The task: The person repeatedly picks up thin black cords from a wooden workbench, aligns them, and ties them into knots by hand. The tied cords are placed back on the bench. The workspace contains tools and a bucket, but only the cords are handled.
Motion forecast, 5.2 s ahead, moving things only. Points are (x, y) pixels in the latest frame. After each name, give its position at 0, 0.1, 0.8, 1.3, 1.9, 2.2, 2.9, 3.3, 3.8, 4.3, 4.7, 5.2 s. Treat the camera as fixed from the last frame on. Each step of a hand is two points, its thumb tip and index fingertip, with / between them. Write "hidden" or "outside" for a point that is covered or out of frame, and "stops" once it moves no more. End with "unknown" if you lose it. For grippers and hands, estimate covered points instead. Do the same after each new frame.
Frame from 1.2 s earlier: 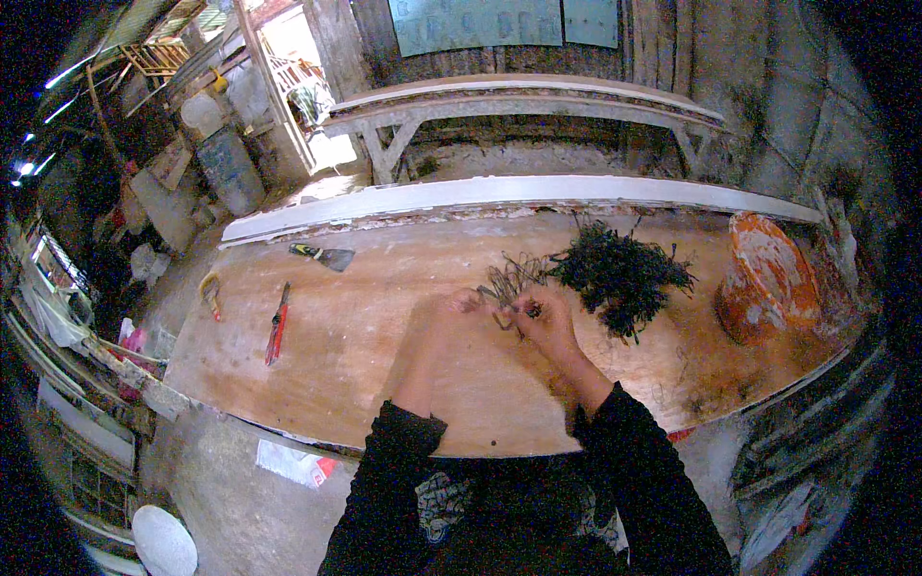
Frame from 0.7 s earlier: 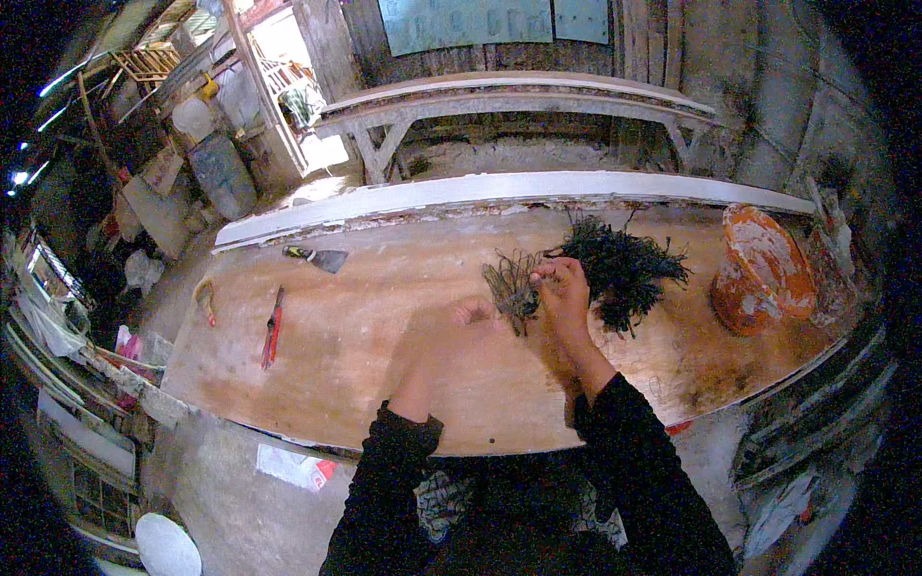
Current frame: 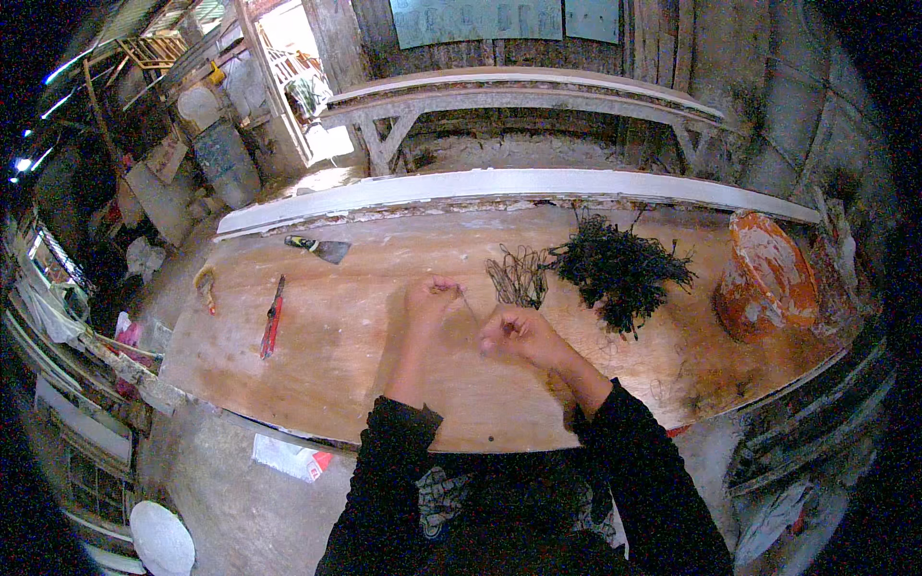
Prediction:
thin black cord: (470, 307) (473, 305) (525, 294) (479, 298) (482, 295) (522, 301) (482, 284) (462, 302) (482, 296) (527, 302) (491, 286) (464, 304)
left hand: (458, 289)/(454, 287) (463, 286)/(462, 288) (506, 334)/(497, 333) (450, 285)/(445, 285) (465, 291)/(464, 290) (507, 332)/(504, 328) (460, 281)/(454, 280) (446, 279)/(442, 279) (470, 292)/(466, 288) (512, 335)/(512, 331) (467, 285)/(465, 288) (451, 283)/(450, 281)
right hand: (486, 346)/(488, 341) (489, 339)/(495, 337) (549, 276)/(547, 261) (504, 317)/(508, 317) (500, 323)/(507, 320) (540, 281)/(543, 275) (519, 295)/(526, 292) (487, 338)/(488, 334) (493, 325)/(498, 321) (548, 276)/(549, 270) (530, 287)/(533, 284) (483, 344)/(476, 335)

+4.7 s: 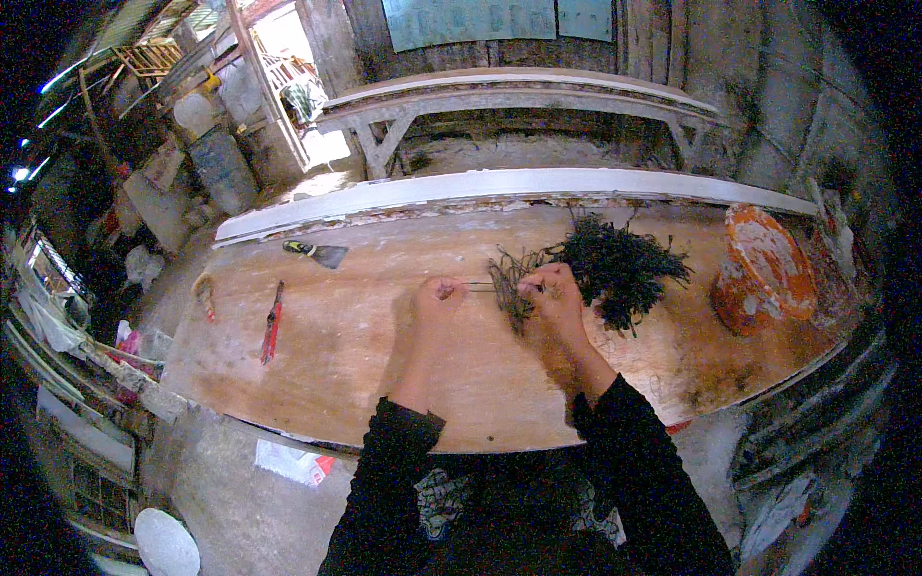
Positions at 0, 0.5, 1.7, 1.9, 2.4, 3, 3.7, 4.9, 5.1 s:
thin black cord: (487, 287) (460, 305) (499, 292) (457, 291) (469, 301) (530, 305) (469, 288) (449, 301) (440, 306)
left hand: (463, 287)/(461, 290) (446, 285)/(446, 283) (481, 302)/(476, 302) (438, 278)/(433, 278) (464, 288)/(460, 285) (530, 344)/(528, 348) (443, 285)/(446, 289) (429, 281)/(429, 282) (427, 287)/(429, 288)
right hand: (526, 286)/(529, 284) (479, 345)/(473, 336) (533, 287)/(533, 282) (488, 326)/(486, 319) (485, 338)/(485, 332) (532, 279)/(532, 274) (509, 299)/(516, 300) (479, 336)/(479, 332) (461, 348)/(456, 334)

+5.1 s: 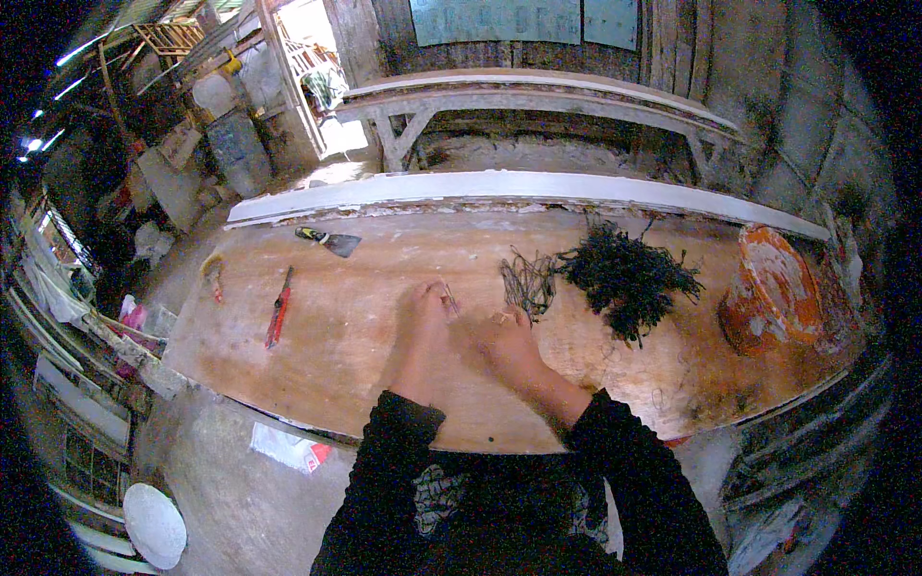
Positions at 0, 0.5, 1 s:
thin black cord: (451, 302) (449, 302) (455, 373)
left hand: (440, 283)/(441, 284) (440, 280)/(446, 285) (454, 317)/(457, 325)
right hand: (469, 346)/(465, 332) (474, 358)/(468, 349) (461, 388)/(461, 384)

